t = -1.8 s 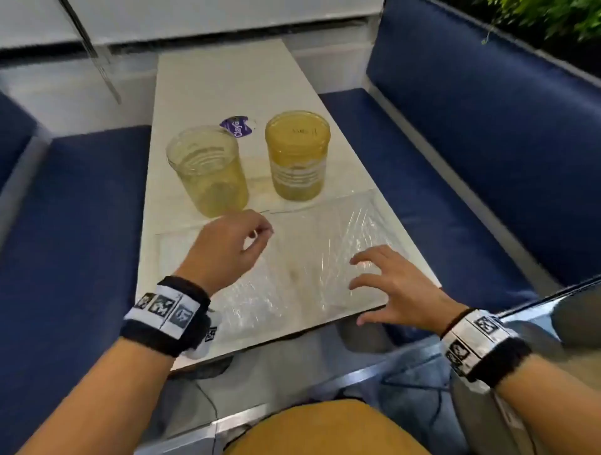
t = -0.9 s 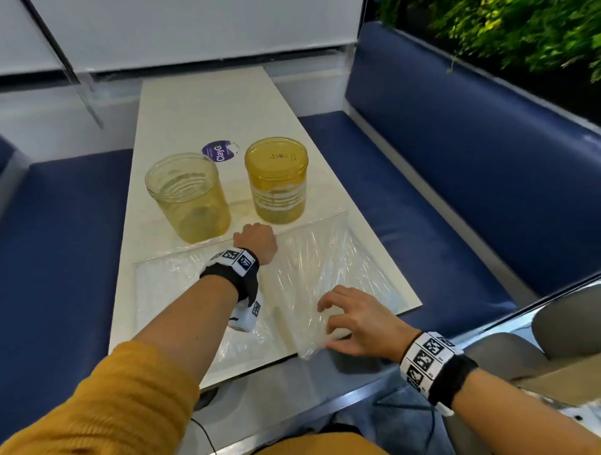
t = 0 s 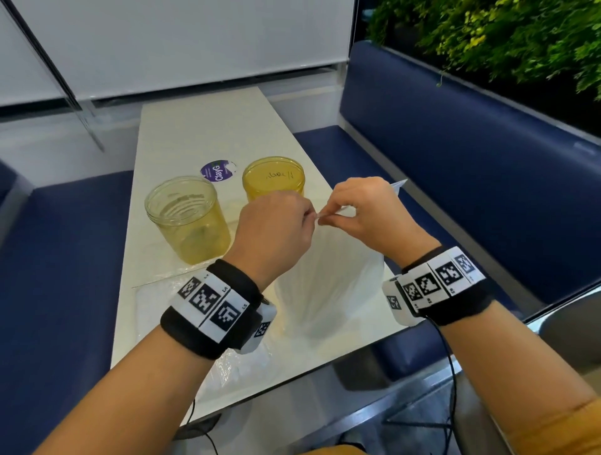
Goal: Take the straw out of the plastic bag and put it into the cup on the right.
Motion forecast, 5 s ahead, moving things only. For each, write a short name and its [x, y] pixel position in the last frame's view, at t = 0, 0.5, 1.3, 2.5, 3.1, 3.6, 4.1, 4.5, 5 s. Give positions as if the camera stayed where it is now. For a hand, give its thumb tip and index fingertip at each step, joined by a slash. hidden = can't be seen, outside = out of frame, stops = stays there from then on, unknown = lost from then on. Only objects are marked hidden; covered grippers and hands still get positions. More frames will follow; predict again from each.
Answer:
clear zip plastic bag: [333, 267] [330, 268] [324, 264] [337, 261] [349, 272] [347, 268] [342, 266] [338, 252] [306, 238]
bunch of clear straws: hidden hidden hidden hidden hidden [327, 209] [302, 193] [312, 148] [284, 77]
left hand: [315, 205]/[313, 209] [309, 203]/[306, 211] [284, 190]/[288, 196] [307, 227]/[313, 186] [323, 248]/[325, 200] [349, 237]/[315, 192] [312, 201]/[315, 210] [329, 230]/[295, 190] [255, 233]/[247, 191]
right hand: [317, 220]/[324, 217] [323, 204]/[322, 203] [320, 229]/[324, 233] [336, 191]/[358, 207] [330, 255]/[327, 234] [313, 205]/[310, 192] [272, 213]/[284, 188] [288, 116]/[292, 142] [266, 31]/[271, 44]

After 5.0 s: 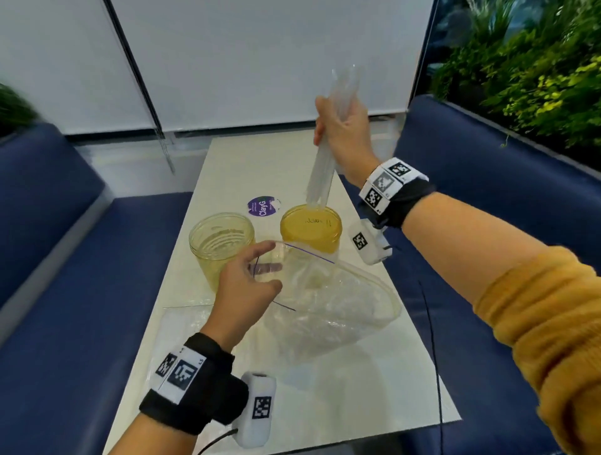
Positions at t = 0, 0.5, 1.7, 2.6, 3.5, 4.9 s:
clear zip plastic bag: [329, 302] [333, 300] [348, 321] [354, 319] [352, 313] [357, 316]
bunch of clear straws: [332, 139] [306, 221] [300, 217] [300, 217] [300, 217] hidden
bunch of clear straws: hidden hidden hidden [329, 247] [355, 101] hidden
left hand: [278, 286]/[278, 243] [279, 282]/[282, 241] [324, 293]/[331, 247] [343, 267]/[337, 241] [307, 295]/[309, 254] [315, 284]/[315, 242]
right hand: [318, 102]/[321, 113] [293, 193]/[319, 186] [332, 322]/[342, 293] [303, 273]/[315, 220] [343, 46]/[345, 64] [324, 247]/[337, 267]

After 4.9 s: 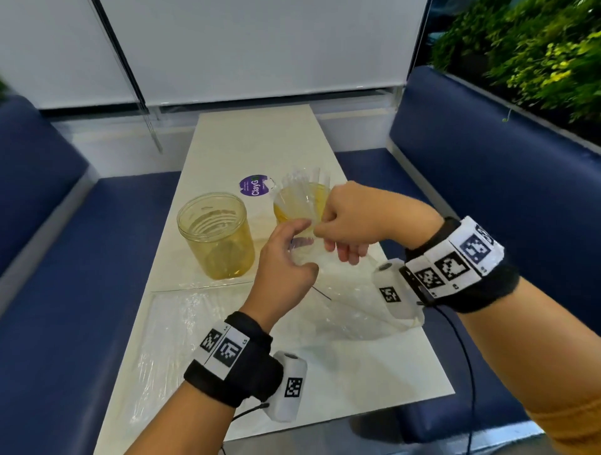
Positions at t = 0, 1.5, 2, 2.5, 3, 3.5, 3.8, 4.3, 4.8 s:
clear zip plastic bag: [355, 298] [357, 315] [347, 318] [343, 295] [337, 294] [335, 290] [342, 287] [372, 302] [367, 301]
bunch of clear straws: hidden [324, 248] [302, 225] [344, 70] [307, 161] hidden hidden hidden hidden
left hand: [311, 266]/[311, 223] [344, 263]/[332, 241] [318, 243]/[316, 235] [304, 273]/[292, 230] [289, 272]/[287, 228] [288, 269]/[285, 227] [294, 263]/[295, 219] [334, 288]/[337, 229] [331, 290]/[333, 232]
right hand: [321, 228]/[335, 248] [298, 263]/[302, 229] [274, 235]/[281, 238] outside/[334, 16] [286, 147]/[293, 155] [281, 172]/[276, 159] [297, 160]/[310, 175] [339, 295]/[366, 291] [345, 311]/[350, 283]

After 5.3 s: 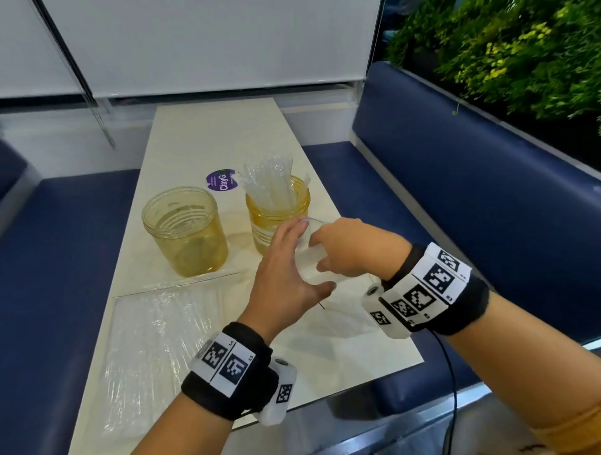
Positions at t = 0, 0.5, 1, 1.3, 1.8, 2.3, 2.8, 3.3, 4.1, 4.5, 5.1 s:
clear zip plastic bag: [343, 291] [338, 287] [326, 283] [331, 283] [324, 272] [321, 269] [320, 268] [318, 267] [324, 269] [329, 272] [337, 280]
bunch of clear straws: [315, 261] [297, 237] [271, 210] [295, 136] [286, 116] [273, 165] [269, 167] hidden hidden hidden hidden
left hand: [338, 284]/[310, 219] [317, 248]/[301, 232] [305, 243]/[287, 219] [312, 253]/[281, 224] [283, 254]/[276, 218] [276, 250]/[272, 215] [274, 247]/[271, 213] [269, 247]/[269, 214] [276, 252]/[277, 215] [285, 252]/[286, 212] [304, 279]/[309, 219]
right hand: [317, 261]/[309, 241] [273, 239]/[293, 225] [248, 222]/[252, 220] [263, 112]/[268, 121] [263, 88]/[269, 98] [250, 169]/[260, 163] [254, 127]/[263, 95] [250, 171]/[255, 176] [254, 158]/[249, 152] [276, 155]/[283, 175] [316, 306]/[333, 283]

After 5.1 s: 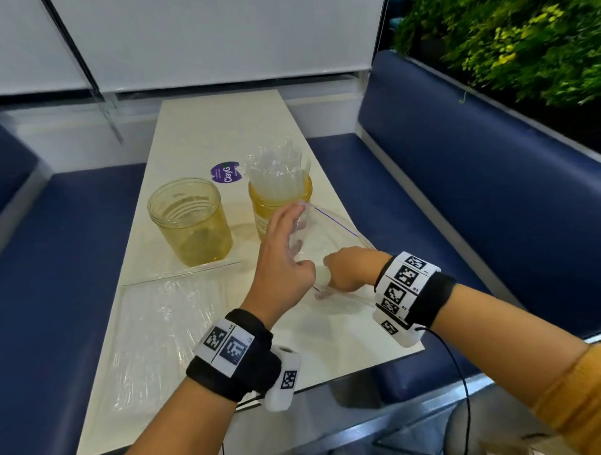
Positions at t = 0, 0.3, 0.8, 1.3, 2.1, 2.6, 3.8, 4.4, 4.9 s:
clear zip plastic bag: [336, 267] [341, 277] [338, 282] [330, 276] [319, 258] [318, 260] [329, 262] [340, 279] [319, 270]
bunch of clear straws: [322, 277] [318, 258] [286, 204] [285, 136] [284, 148] hidden hidden hidden hidden
bunch of clear straws: hidden hidden hidden hidden hidden hidden hidden [304, 235] [254, 184]
left hand: [304, 266]/[309, 207] [319, 267]/[314, 214] [304, 222]/[295, 219] [317, 238]/[289, 217] [274, 239]/[270, 201] [271, 238]/[269, 202] [292, 255]/[298, 206] [331, 249]/[309, 224] [292, 215]/[280, 209]
right hand: [317, 293]/[334, 272] [322, 275]/[328, 248] [263, 211]/[271, 172] [242, 113]/[257, 128] [260, 134]/[269, 152] [262, 150]/[263, 154] [323, 282]/[321, 271] [318, 236]/[309, 218] [225, 201]/[240, 216]

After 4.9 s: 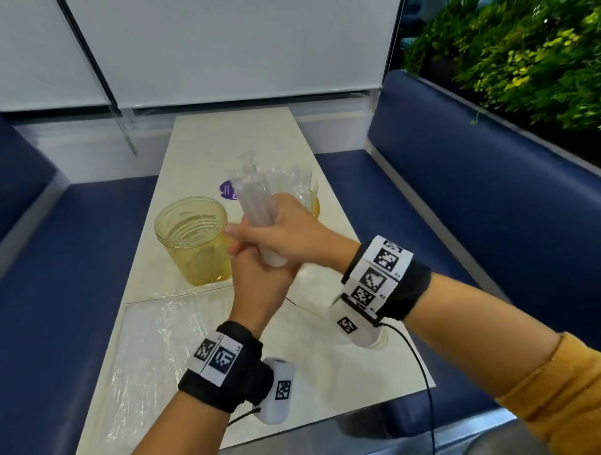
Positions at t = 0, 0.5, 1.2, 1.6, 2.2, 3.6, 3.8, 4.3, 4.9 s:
clear zip plastic bag: [324, 300] [324, 287] [324, 285] [327, 287] [322, 286] [327, 289] [327, 285] [332, 284] [341, 308]
bunch of clear straws: [260, 211] [292, 102] [301, 127] [284, 131] [290, 154] hidden hidden hidden hidden
left hand: [297, 242]/[286, 235] [298, 262]/[278, 234] [295, 260]/[280, 233] [298, 260]/[284, 234] [290, 260]/[276, 235] [289, 262]/[285, 233] [284, 275]/[286, 231] [312, 293]/[310, 228] [306, 310]/[315, 245]
right hand: [229, 230]/[244, 243] [262, 78]/[274, 97] [278, 100]/[287, 111] [255, 113]/[268, 124] [264, 148]/[276, 165] [269, 177]/[280, 160] [277, 166]/[285, 165] [310, 333]/[335, 313] [351, 282]/[350, 282]

